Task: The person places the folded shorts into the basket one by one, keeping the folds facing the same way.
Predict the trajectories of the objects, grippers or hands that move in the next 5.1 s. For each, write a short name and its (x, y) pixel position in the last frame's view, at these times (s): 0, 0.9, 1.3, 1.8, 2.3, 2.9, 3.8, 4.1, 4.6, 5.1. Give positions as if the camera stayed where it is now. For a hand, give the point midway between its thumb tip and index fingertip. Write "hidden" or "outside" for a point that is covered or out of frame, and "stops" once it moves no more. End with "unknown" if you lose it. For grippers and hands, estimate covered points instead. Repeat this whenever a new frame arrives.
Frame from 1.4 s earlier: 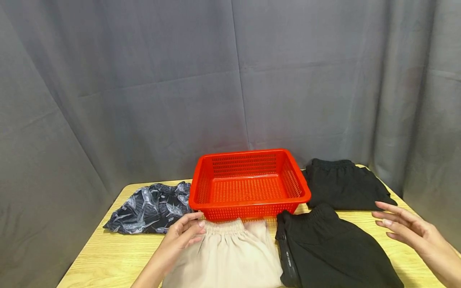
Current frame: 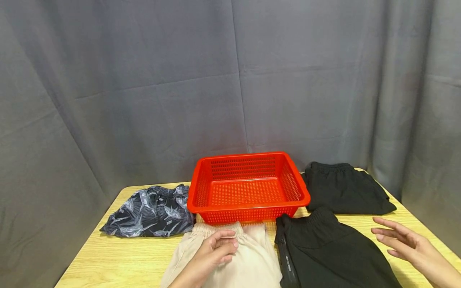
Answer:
left hand: (236, 233) (256, 238) (263, 240) (274, 240) (281, 242) (289, 242) (295, 239) (296, 240) (296, 236) (295, 236)
right hand: (370, 222) (369, 230) (368, 233) (367, 238) (365, 239) (360, 241) (350, 238) (349, 240) (349, 241) (347, 246)

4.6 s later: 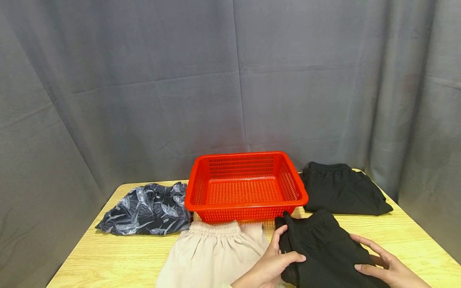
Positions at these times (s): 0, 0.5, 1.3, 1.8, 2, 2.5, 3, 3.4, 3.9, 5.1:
black folded shorts with lettered stripe: (328, 254) (328, 255) (328, 257) (331, 260) (333, 259) (337, 257) (341, 255) (344, 253) (336, 243) (308, 224)
left hand: (293, 235) (292, 235) (297, 242) (300, 244) (301, 244) (305, 242) (307, 240) (307, 239) (297, 231) (272, 212)
right hand: (346, 241) (344, 246) (346, 249) (348, 249) (351, 248) (357, 246) (363, 243) (366, 239) (359, 230) (327, 211)

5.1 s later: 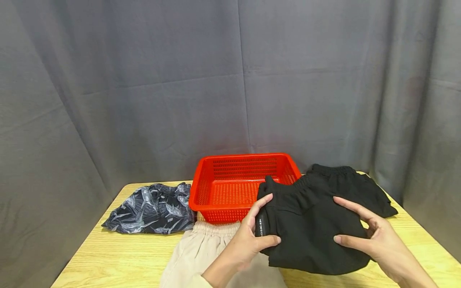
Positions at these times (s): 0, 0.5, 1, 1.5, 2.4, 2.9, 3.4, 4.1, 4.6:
black folded shorts with lettered stripe: (311, 225) (302, 220) (295, 215) (288, 213) (276, 204) (273, 201) (269, 195) (264, 188) (260, 184)
left hand: (275, 213) (267, 210) (259, 206) (253, 204) (243, 195) (242, 193) (240, 186) (236, 179) (234, 175)
right hand: (330, 212) (322, 207) (315, 203) (307, 199) (296, 192) (293, 190) (289, 185) (284, 180) (281, 177)

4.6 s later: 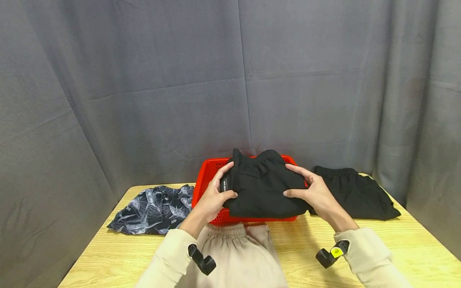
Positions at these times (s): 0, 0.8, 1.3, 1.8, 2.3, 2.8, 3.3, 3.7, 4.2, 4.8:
black folded shorts with lettered stripe: (262, 186) (257, 180) (255, 176) (254, 177) (252, 181) (253, 183) (254, 186) (254, 188) stops
left hand: (236, 176) (233, 170) (232, 167) (232, 170) (233, 174) (236, 177) (238, 179) (238, 181) (239, 184) (238, 186)
right hand: (282, 178) (277, 171) (275, 169) (271, 169) (270, 175) (270, 177) (269, 180) (268, 182) stops

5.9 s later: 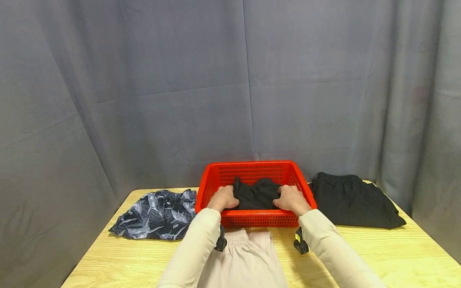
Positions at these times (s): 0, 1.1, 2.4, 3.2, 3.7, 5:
left hand: (236, 192) (239, 186) (232, 187) (214, 200) (199, 213) (196, 231)
right hand: (275, 194) (274, 188) (270, 187) (277, 198) (273, 211) (269, 232)

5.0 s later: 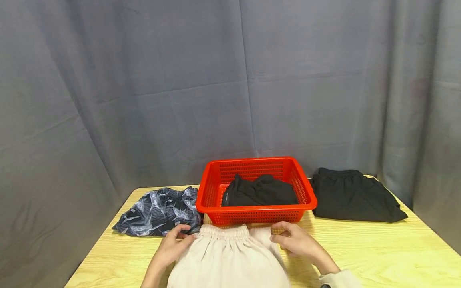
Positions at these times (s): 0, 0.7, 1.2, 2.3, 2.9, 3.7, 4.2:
beige folded shorts: (229, 262) (229, 261) (229, 261) (231, 262) (234, 262) (245, 255) (251, 239)
left hand: (197, 227) (200, 227) (203, 229) (209, 238) (208, 242) (216, 231) (221, 213)
right hand: (269, 228) (263, 231) (254, 234) (250, 245) (254, 245) (272, 236) (282, 219)

